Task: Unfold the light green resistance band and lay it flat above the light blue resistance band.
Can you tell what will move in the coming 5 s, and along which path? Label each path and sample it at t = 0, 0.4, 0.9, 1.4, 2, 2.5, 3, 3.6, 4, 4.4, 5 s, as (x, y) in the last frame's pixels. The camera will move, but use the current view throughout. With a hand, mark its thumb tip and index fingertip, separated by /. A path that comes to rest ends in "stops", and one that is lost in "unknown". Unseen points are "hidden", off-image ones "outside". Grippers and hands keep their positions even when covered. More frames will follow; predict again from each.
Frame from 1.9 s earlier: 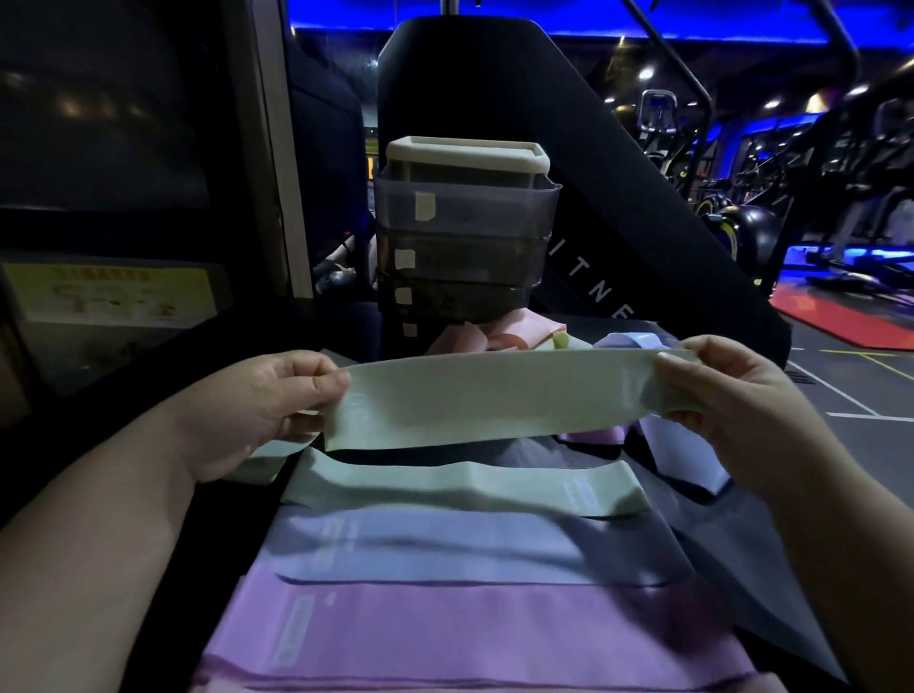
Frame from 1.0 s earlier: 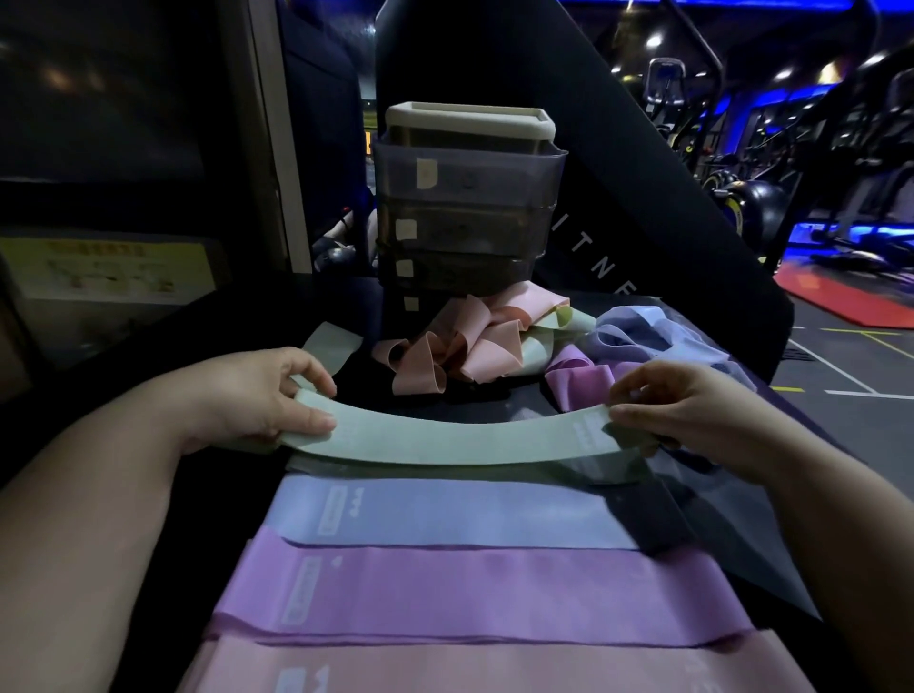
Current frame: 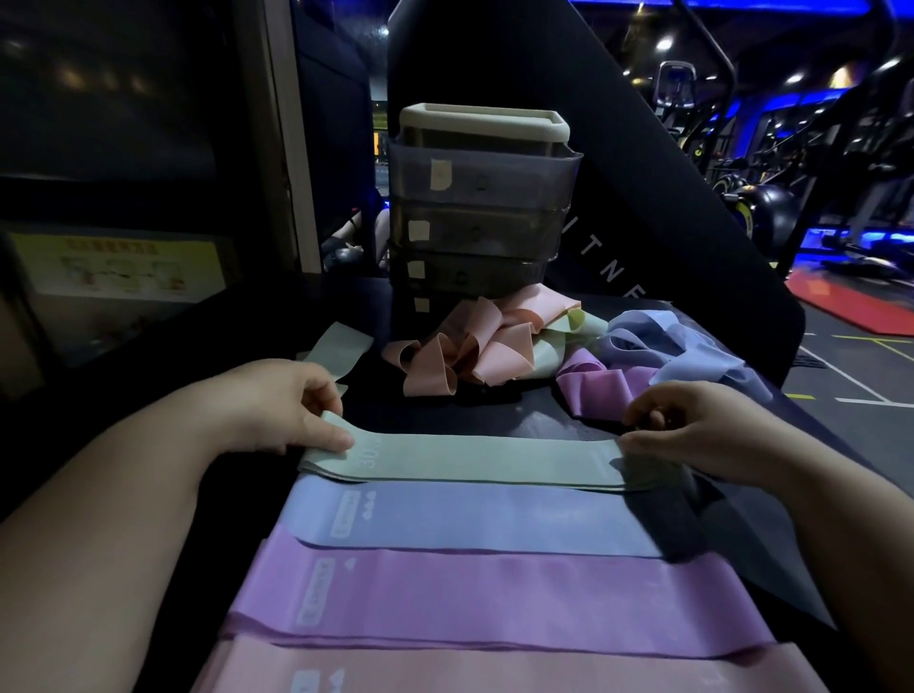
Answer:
light green resistance band: (336, 357) (336, 357) (313, 386) (315, 385) (282, 337) (473, 323) (510, 387) (513, 406) (523, 406) (529, 419) (541, 450)
left hand: (354, 447)/(342, 420) (344, 397)/(325, 392) (303, 415)/(278, 388) (300, 357)/(285, 386) (285, 323)/(260, 326) (464, 346)/(453, 314) (506, 391)/(493, 365) (518, 411)/(528, 362) (511, 395)/(529, 365) (525, 411)/(502, 369) (515, 455)/(545, 371)
right hand: (614, 444)/(627, 432) (576, 448)/(583, 434) (561, 462)/(557, 448) (559, 466)/(555, 451) (553, 473)/(556, 456) (571, 438)/(541, 402) (553, 412)/(528, 391) (573, 403)/(566, 377) (571, 417)/(565, 370) (553, 409)/(558, 380) (574, 406)/(541, 371)

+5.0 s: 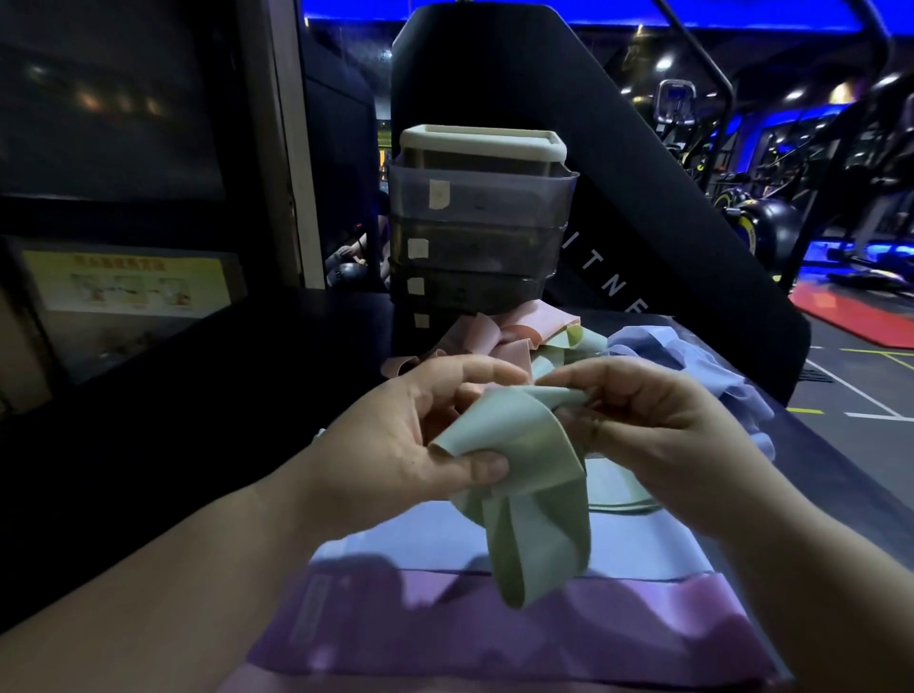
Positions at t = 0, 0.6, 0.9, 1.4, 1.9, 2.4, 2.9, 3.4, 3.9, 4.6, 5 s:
light green resistance band: (528, 472) (565, 405) (554, 416) (506, 488) (501, 401) (514, 430) (506, 416) (502, 406) (506, 377) (518, 382) (499, 351)
left hand: (506, 475)/(536, 389) (472, 488)/(481, 445) (498, 452)/(504, 390) (492, 440)/(502, 406) (409, 369)/(374, 318) (415, 413)/(419, 384) (414, 372)/(401, 346) (415, 350)/(390, 346) (394, 365)/(372, 323) (396, 399)/(400, 357) (346, 329)/(347, 322)
right hand: (563, 426)/(533, 389) (620, 354)/(607, 336) (622, 375)/(596, 343) (574, 418)/(561, 388) (628, 361)/(632, 353) (653, 389)/(625, 355) (632, 363)/(629, 358) (651, 347)/(658, 355) (675, 348)/(661, 347) (677, 337)/(671, 343) (662, 331)/(663, 359)

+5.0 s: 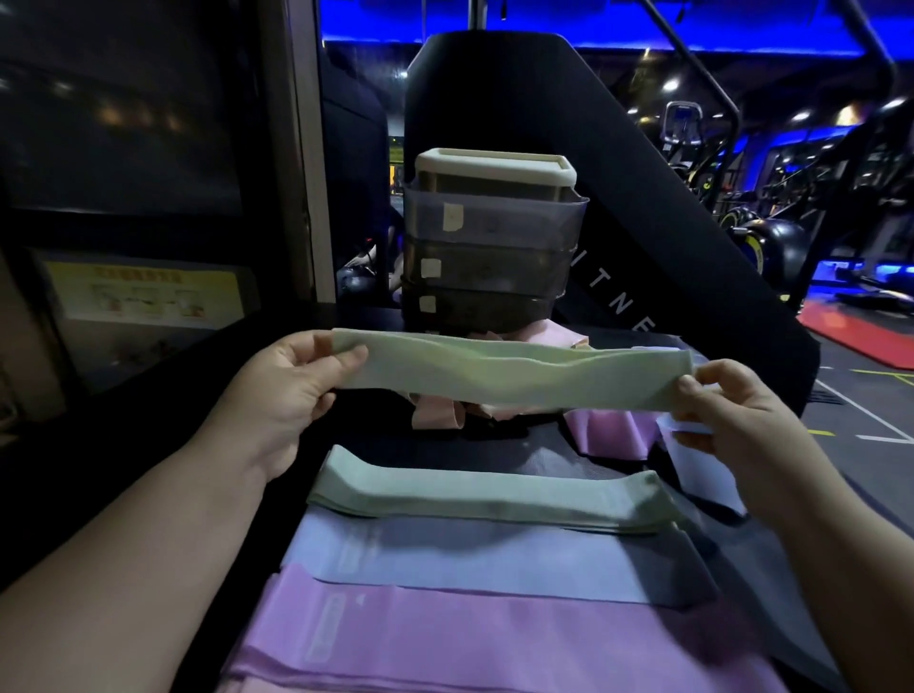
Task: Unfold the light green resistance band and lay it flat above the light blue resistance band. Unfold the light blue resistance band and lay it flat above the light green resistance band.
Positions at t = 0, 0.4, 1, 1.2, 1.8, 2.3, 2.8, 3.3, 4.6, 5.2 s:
light green resistance band: (511, 373) (513, 383) (514, 428) (502, 462) (494, 488) (492, 491) (533, 501) stops
light blue resistance band: (700, 460) (700, 460) (700, 460) (700, 460) (700, 460) (700, 460) (700, 460) (712, 441) (729, 398) (712, 405)
left hand: (363, 348)/(364, 342) (365, 371)/(367, 370) (367, 391)/(359, 373) (362, 427)/(368, 421) (359, 457)/(359, 448) (361, 467)/(359, 457) (400, 457)/(409, 447) (477, 481)/(481, 473) (668, 389)/(691, 373) (649, 422)/(650, 404)
right hand: (671, 356)/(672, 383) (683, 383)/(681, 388) (660, 409)/(656, 390) (648, 432)/(643, 421) (638, 475)/(633, 464) (639, 490)/(643, 486) (622, 477)/(639, 479) (711, 429)/(730, 442) (725, 403)/(729, 373) (732, 409)/(731, 414)

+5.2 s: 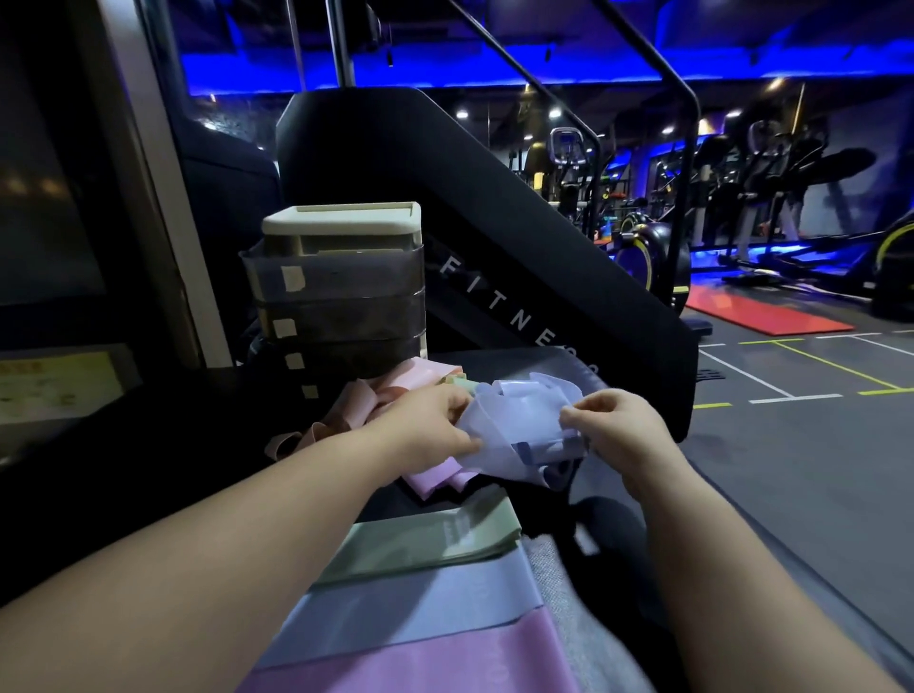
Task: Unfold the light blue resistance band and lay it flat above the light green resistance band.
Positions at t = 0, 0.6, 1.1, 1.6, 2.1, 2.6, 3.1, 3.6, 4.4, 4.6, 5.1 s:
light blue resistance band: (514, 426) (529, 435) (539, 469) (520, 430) (482, 380) (447, 389) (438, 363) (451, 378) (359, 435) (299, 465) (230, 501)
left hand: (485, 446)/(488, 428) (512, 426)/(481, 432) (528, 475)/(503, 469) (491, 418)/(484, 423) (432, 339)/(427, 342) (378, 328)/(372, 340) (373, 289)/(372, 296) (391, 259)/(390, 266) (270, 335)/(282, 337) (257, 373)/(273, 375) (262, 416)/(283, 417)
right hand: (561, 418)/(563, 423) (567, 429)/(563, 430) (556, 462)/(588, 448) (573, 429)/(578, 431) (525, 387)/(535, 417) (545, 438)/(564, 435) (497, 445)/(509, 401) (512, 448)/(539, 436) (507, 425)/(466, 388) (431, 453)/(424, 443) (435, 482)/(414, 410)

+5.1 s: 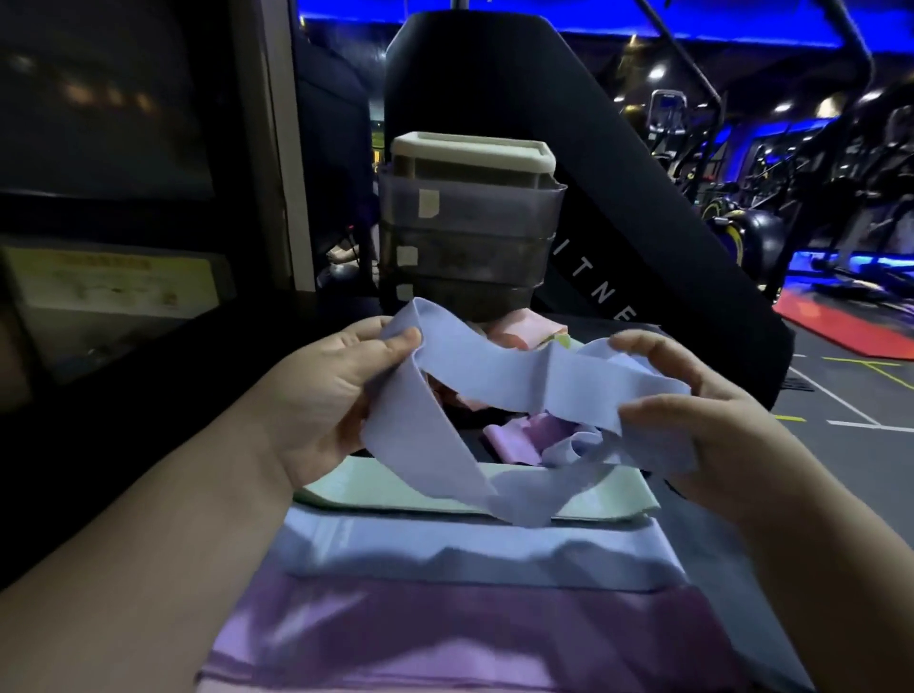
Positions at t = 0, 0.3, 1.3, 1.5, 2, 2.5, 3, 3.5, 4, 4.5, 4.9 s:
light blue resistance band: (514, 407) (497, 415) (559, 407) (552, 406) (527, 411) (523, 414) (530, 411) (526, 409) (513, 399) (475, 503) (468, 545)
left hand: (428, 335)/(437, 341) (419, 328)/(438, 349) (423, 383)/(407, 399) (438, 406)/(432, 406) (432, 400)/(431, 390) (396, 480)/(411, 387) (397, 524)/(401, 436) (387, 431)/(393, 425) (358, 408)/(376, 385) (294, 531)/(320, 483) (274, 574)/(281, 481)
right hand: (614, 435)/(599, 355) (612, 457)/(552, 374) (711, 383)/(687, 312) (699, 377)/(682, 314) (685, 361)/(663, 337) (672, 382)/(656, 347) (695, 366)/(665, 351) (697, 357)/(660, 361) (697, 359)/(683, 365) (671, 483)/(637, 455) (658, 539)/(657, 507)

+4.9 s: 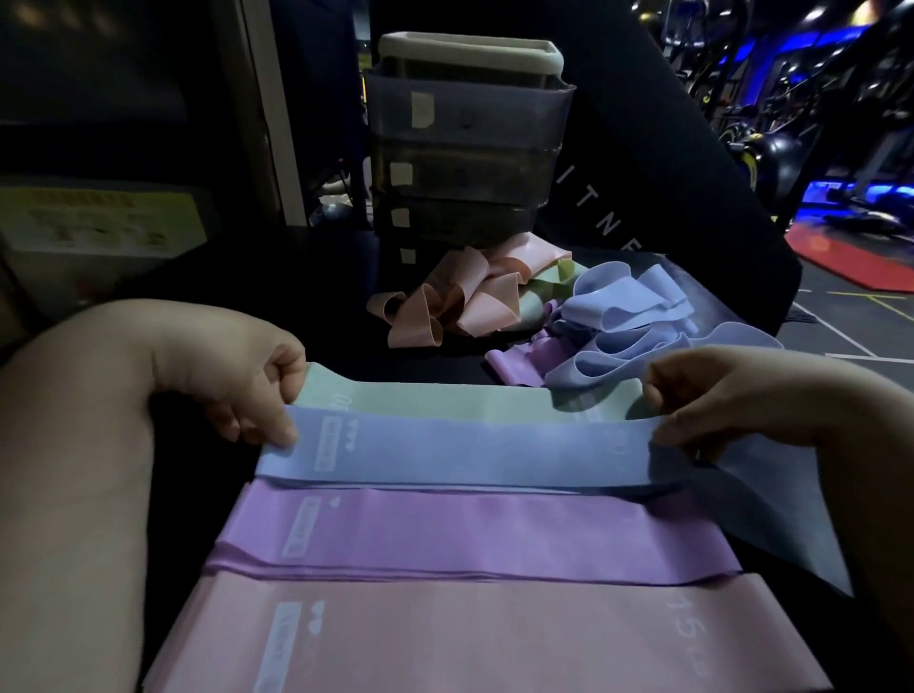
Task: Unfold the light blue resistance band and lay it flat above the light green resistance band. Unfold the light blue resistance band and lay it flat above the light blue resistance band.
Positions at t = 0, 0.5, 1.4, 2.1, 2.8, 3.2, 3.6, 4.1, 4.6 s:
light blue resistance band: (626, 354) (626, 354) (626, 354) (627, 314) (570, 360) (548, 371) (579, 367) (610, 310) (582, 327)
left hand: (281, 481)/(283, 402) (296, 449)/(288, 393) (373, 390)/(356, 354) (459, 417)/(467, 390) (495, 371)/(504, 334) (500, 379)/(505, 371) (480, 366)/(479, 360) (473, 303)/(456, 307) (474, 357)/(459, 333)
right hand: (657, 450)/(658, 420) (654, 457)/(670, 418) (619, 372)/(668, 366) (622, 297)/(634, 304) (554, 355)/(553, 335) (534, 384)/(536, 359) (638, 386)/(631, 373) (669, 305)/(648, 305) (626, 318)/(573, 309)

